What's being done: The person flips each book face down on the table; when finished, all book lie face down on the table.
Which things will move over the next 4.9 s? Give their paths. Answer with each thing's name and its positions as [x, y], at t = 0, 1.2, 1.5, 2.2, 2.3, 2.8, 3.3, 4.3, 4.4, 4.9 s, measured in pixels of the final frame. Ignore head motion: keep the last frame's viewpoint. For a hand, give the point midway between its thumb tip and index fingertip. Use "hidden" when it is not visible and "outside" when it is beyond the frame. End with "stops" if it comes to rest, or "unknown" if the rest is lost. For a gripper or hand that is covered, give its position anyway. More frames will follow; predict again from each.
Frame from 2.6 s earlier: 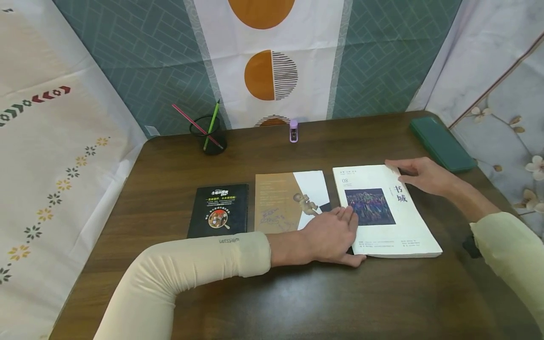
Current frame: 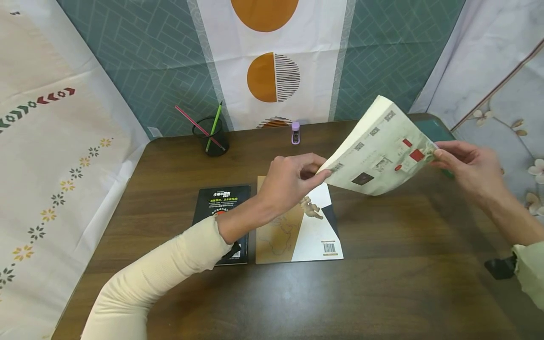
white magazine with pale green back cover: [381, 151] [372, 183] [378, 190] [381, 194] [382, 194] [378, 197] [376, 199] stops
left hand: [328, 172] [328, 216] [340, 229] [363, 243] [365, 243] [370, 245] [374, 249] [373, 242] [367, 230] [346, 199]
right hand: [429, 151] [410, 132] [400, 131] [383, 133] [381, 134] [375, 140] [370, 142] [374, 153] [379, 157] [411, 177]

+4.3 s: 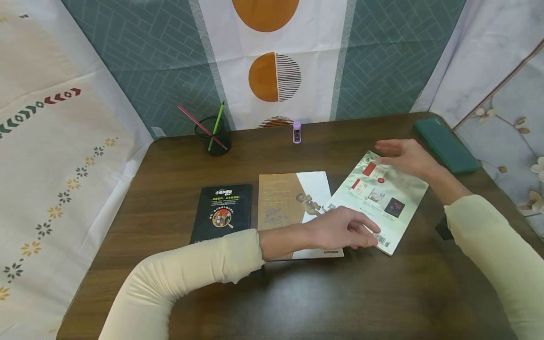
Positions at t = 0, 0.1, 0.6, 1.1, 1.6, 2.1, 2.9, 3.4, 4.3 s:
white magazine with pale green back cover: [377, 200] [377, 200] [377, 200] [377, 200] [378, 201] [381, 204] [387, 208] [386, 207] hidden
left hand: [374, 240] [367, 228] [346, 198] [339, 206] [339, 206] [346, 219] [353, 236] [354, 239] unknown
right hand: [375, 152] [380, 156] [412, 175] [416, 184] [415, 184] [419, 182] [410, 176] [401, 173] unknown

